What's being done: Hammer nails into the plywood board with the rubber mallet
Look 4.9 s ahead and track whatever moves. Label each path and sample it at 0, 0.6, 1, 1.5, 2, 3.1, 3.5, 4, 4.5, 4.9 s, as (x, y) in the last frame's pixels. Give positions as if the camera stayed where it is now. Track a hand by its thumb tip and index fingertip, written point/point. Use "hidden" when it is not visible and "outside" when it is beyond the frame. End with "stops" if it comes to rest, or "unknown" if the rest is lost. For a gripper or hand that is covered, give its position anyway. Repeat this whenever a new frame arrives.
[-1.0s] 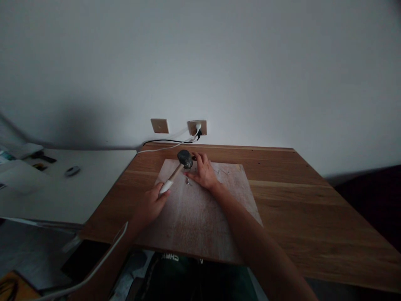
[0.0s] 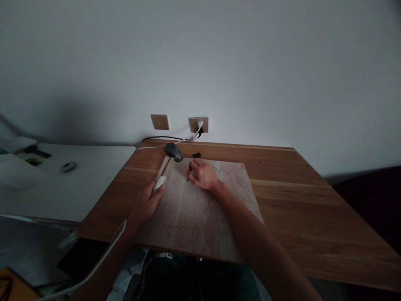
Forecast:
small metal nail: (188, 181) hidden hidden hidden (186, 169) (188, 172) (190, 165) (185, 159) (184, 164) (184, 165)
right hand: (187, 172)/(189, 171) (182, 178)/(190, 178) (182, 178)/(189, 176) (181, 177)/(187, 176) (182, 170)/(189, 169) (184, 174)/(187, 174) (190, 165)/(190, 162) (188, 157)/(186, 157) (185, 166)/(183, 166) (186, 168)/(183, 167)

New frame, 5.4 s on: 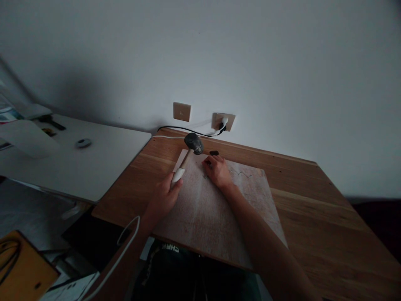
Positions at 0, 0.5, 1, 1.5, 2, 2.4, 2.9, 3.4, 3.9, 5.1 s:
rubber mallet with black head and white-wrapped handle: (184, 165) (185, 165) (188, 167) (190, 168) (190, 170) (186, 166) (190, 168) (191, 170) (185, 166) (178, 164)
left hand: (181, 180)/(181, 182) (182, 181)/(182, 181) (184, 182)/(184, 183) (185, 184)/(185, 181) (184, 185)/(184, 183) (182, 181)/(181, 178) (185, 184)/(184, 182) (183, 184)/(184, 183) (181, 181)/(181, 178) (176, 181)/(174, 176)
right hand: (204, 162)/(203, 165) (204, 163)/(202, 162) (200, 164)/(206, 153) (198, 164)/(209, 146) (199, 164)/(208, 148) (203, 163)/(205, 155) (205, 163)/(203, 160) (198, 164)/(208, 149) (202, 162)/(209, 149) (198, 160)/(194, 159)

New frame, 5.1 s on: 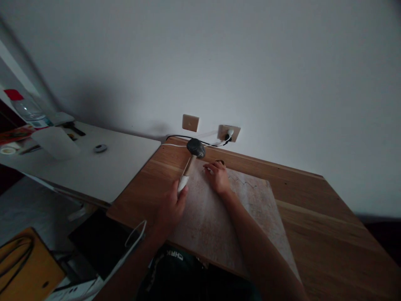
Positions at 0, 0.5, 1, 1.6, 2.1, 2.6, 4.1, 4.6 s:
right hand: (206, 168)/(202, 167) (204, 169)/(201, 168) (205, 169)/(201, 168) (202, 169)/(204, 166) (204, 169)/(203, 169) (205, 167)/(205, 163) (205, 168)/(201, 168) (213, 170)/(211, 157)

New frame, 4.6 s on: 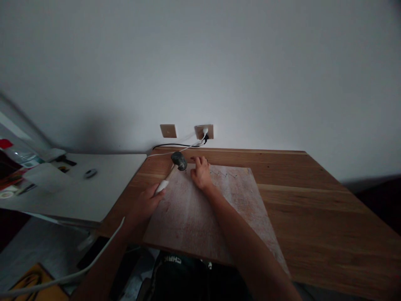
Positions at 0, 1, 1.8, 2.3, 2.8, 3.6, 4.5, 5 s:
rubber mallet with black head and white-wrapped handle: (168, 177) (172, 163) (133, 201) (152, 166) (209, 173) (233, 223) (221, 221) (239, 227)
square plywood board: (211, 210) (211, 210) (211, 210) (211, 210) (211, 210) (211, 210) (210, 206) (268, 211)
left hand: (164, 191)/(165, 191) (180, 190)/(175, 173) (168, 191)/(178, 192) (168, 188)/(169, 183) (182, 205)/(179, 196) (188, 196)/(189, 186) (179, 209)/(182, 196) (241, 220)/(242, 205)
right hand: (194, 171)/(190, 159) (200, 155)/(188, 156) (199, 204)/(203, 183) (163, 184)/(173, 161) (210, 207)/(184, 199) (226, 223)/(226, 222) (221, 216)/(228, 202) (324, 255)/(327, 236)

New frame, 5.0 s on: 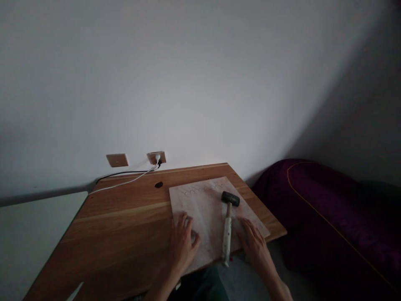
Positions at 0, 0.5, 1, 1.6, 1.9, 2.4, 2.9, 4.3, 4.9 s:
square plywood board: (211, 216) (223, 209) (224, 210) (209, 218) (179, 226) stops
bunch of small metal nails: (199, 189) (199, 189) (199, 189) (199, 189) (199, 189) (199, 189) (171, 196) stops
left hand: (194, 232)/(193, 219) (187, 219)/(189, 212) (171, 222)/(174, 217) (164, 220)/(165, 211) (143, 213)/(144, 205) (149, 203)/(156, 203) (154, 201)/(153, 204) (161, 200)/(164, 200) (167, 199)/(168, 198)
right hand: (239, 235)/(240, 221) (268, 230)/(273, 221) (266, 213)/(269, 208) (243, 212)/(245, 202) (219, 206)/(218, 201) (190, 188)/(194, 189) (189, 193)/(190, 189) (188, 191)/(185, 194) (178, 195)/(179, 194)

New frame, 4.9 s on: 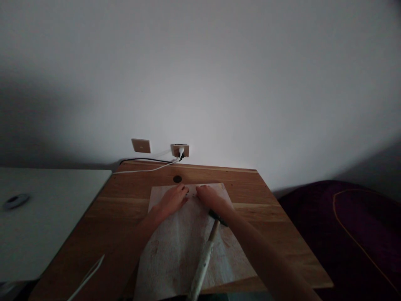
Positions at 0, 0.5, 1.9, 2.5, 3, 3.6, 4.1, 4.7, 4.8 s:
bunch of small metal nails: (192, 195) (192, 195) (191, 204) (189, 204) (183, 208) (185, 210) (185, 209) (183, 210) (182, 210)
left hand: (186, 197)/(187, 196) (188, 192)/(187, 195) (179, 199)/(179, 190) (180, 203)/(179, 198) (174, 214)/(178, 204) (174, 210)/(178, 206) (176, 216)/(181, 213) (174, 217)/(184, 209) (174, 216)/(183, 209)
right hand: (197, 195)/(198, 193) (202, 192)/(197, 194) (208, 198)/(205, 197) (201, 198)/(199, 197) (189, 212)/(187, 203) (192, 223)/(186, 204) (194, 214)/(186, 205) (185, 216)/(183, 208) (183, 214)/(181, 209)

